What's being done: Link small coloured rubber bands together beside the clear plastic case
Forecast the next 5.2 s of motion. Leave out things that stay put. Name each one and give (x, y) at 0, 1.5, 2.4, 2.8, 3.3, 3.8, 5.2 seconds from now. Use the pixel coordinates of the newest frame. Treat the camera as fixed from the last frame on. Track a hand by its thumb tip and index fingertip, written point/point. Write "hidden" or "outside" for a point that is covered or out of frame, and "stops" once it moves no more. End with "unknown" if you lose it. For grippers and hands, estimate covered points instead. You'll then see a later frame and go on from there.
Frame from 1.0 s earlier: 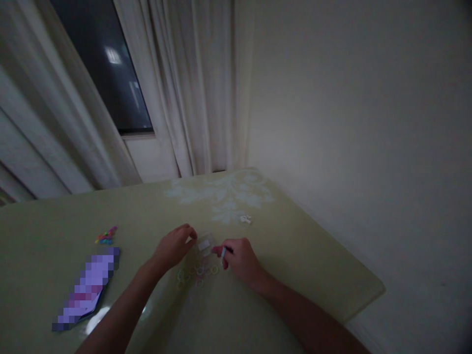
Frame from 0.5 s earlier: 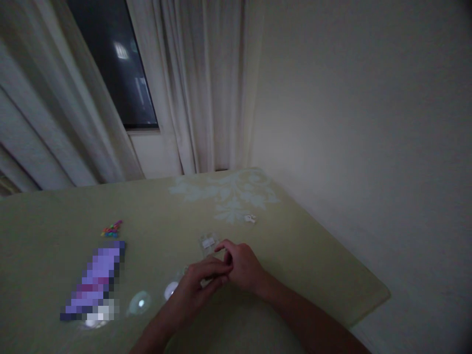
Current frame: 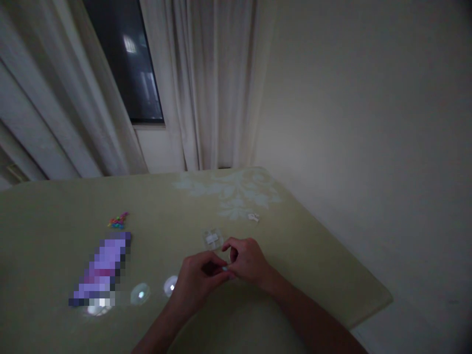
light blue rubber band bunch: (226, 268) (242, 313) (248, 301) (234, 278) (226, 252) (206, 236) (206, 236)
left hand: (233, 273)/(225, 272) (235, 305)/(241, 319) (237, 296)/(239, 304) (222, 278)/(226, 283) (205, 228)/(199, 236) (194, 236)/(193, 240) (205, 227)/(207, 231)
right hand: (225, 269)/(221, 252) (239, 317)/(208, 288) (245, 315)/(220, 298) (232, 280)/(229, 279) (224, 249)/(224, 253) (226, 241)/(225, 239) (206, 273)/(207, 270)

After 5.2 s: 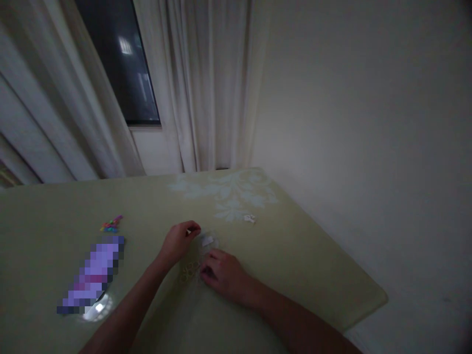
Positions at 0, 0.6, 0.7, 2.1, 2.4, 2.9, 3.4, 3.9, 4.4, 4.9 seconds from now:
yellow rubber band bunch: (189, 232) (176, 261) (176, 261) (176, 248) (179, 250) (185, 255) (191, 260) (183, 250) (183, 263) (177, 265)
left hand: (200, 229)/(202, 233) (196, 260)/(200, 258) (198, 260)/(203, 259) (185, 246)/(189, 247) (180, 272)/(185, 274) (181, 275)/(180, 280) (190, 258)/(194, 260) (187, 252)/(191, 250) (184, 263)/(187, 266) (185, 264)/(187, 268)
right hand: (201, 276)/(202, 273) (204, 260)/(203, 262) (204, 259)/(203, 261) (209, 266)/(209, 265) (207, 266)/(210, 266) (193, 276)/(195, 275) (201, 258)/(201, 259) (200, 261)/(199, 260) (199, 268)/(201, 266) (207, 259)/(205, 260)

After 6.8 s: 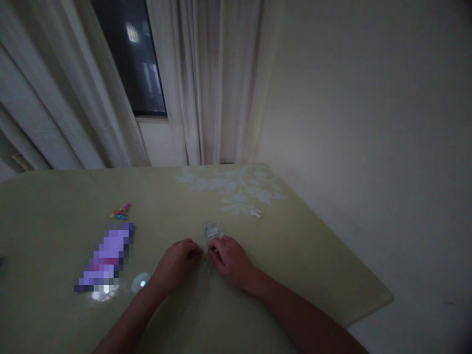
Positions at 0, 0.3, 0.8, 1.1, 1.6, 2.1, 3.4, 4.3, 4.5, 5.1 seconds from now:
yellow rubber band bunch: hidden hidden hidden hidden (208, 245) (209, 246) (211, 244) (213, 245) (212, 245) (225, 228)
left hand: (197, 255)/(203, 257) (196, 255)/(201, 258) (196, 249)/(199, 256) (199, 244)/(204, 245) (205, 245)/(213, 237) (210, 246)/(213, 242) (211, 243)/(212, 241) (213, 248)/(216, 245) (211, 246)/(213, 245) (200, 251)/(202, 254)
right hand: (211, 254)/(209, 253) (207, 257)/(205, 256) (211, 251)/(209, 251) (215, 246)/(213, 247) (214, 245)/(214, 246) (213, 247)/(212, 247) (212, 251)/(213, 251) (214, 247)/(215, 248) (212, 249)/(213, 250) (226, 230)/(228, 233)

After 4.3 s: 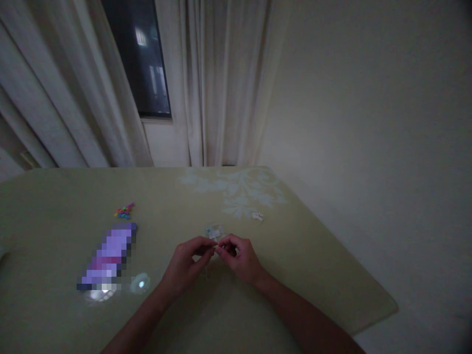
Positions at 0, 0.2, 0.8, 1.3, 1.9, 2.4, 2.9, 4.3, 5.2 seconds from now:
yellow rubber band bunch: (215, 247) (214, 246) (228, 231) (229, 228) (228, 228) (219, 246) (219, 243) (210, 238) (210, 238)
left hand: (215, 250)/(218, 247) (213, 248)/(215, 247) (202, 253)/(204, 256) (205, 259)/(207, 264) (224, 261)/(226, 265) (214, 245)/(214, 248) (215, 247)/(218, 244) (209, 260)/(211, 263) (211, 246)/(216, 242)
right hand: (216, 249)/(217, 250) (214, 251)/(215, 252) (228, 232)/(231, 235) (230, 230)/(232, 233) (230, 230)/(230, 232) (219, 246)/(220, 247) (218, 247)/(219, 246) (223, 251)/(223, 252) (218, 244)/(220, 246)

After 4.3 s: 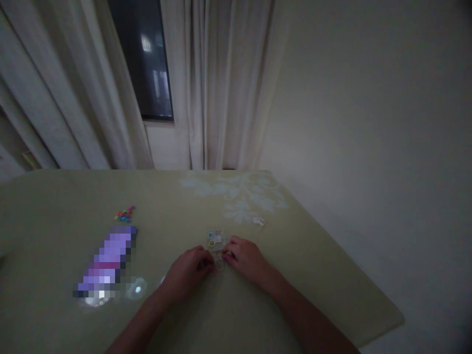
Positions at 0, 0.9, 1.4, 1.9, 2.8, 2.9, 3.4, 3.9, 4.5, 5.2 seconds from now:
left hand: (209, 265)/(212, 268) (212, 251)/(217, 247) (215, 249)/(218, 247) (216, 253)/(221, 250) (210, 249)/(212, 247) (211, 249)/(211, 247) (212, 252)/(215, 250) (218, 257)/(220, 255) (209, 249)/(212, 246) (214, 254)/(215, 252)
right hand: (224, 256)/(224, 257) (220, 248)/(221, 251) (234, 247)/(234, 247) (238, 258)/(237, 257) (224, 272)/(221, 270) (223, 271)/(221, 270) (225, 255)/(228, 257) (221, 254)/(221, 258) (218, 294)/(220, 286) (221, 267)/(223, 266)

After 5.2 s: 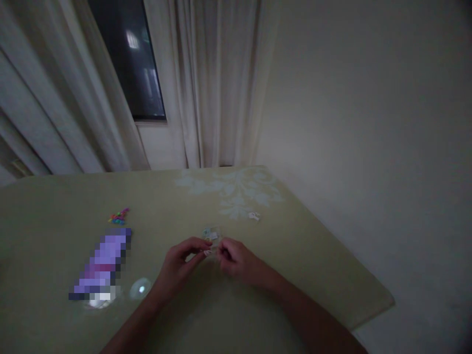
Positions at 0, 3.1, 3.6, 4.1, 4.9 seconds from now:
pale pink rubber band bunch: (209, 252) (227, 242) (225, 232) (221, 226) (201, 247)
right hand: (216, 264)/(218, 263) (230, 244)/(230, 242) (228, 235)/(228, 234) (224, 229)/(226, 228) (200, 250)/(203, 248)

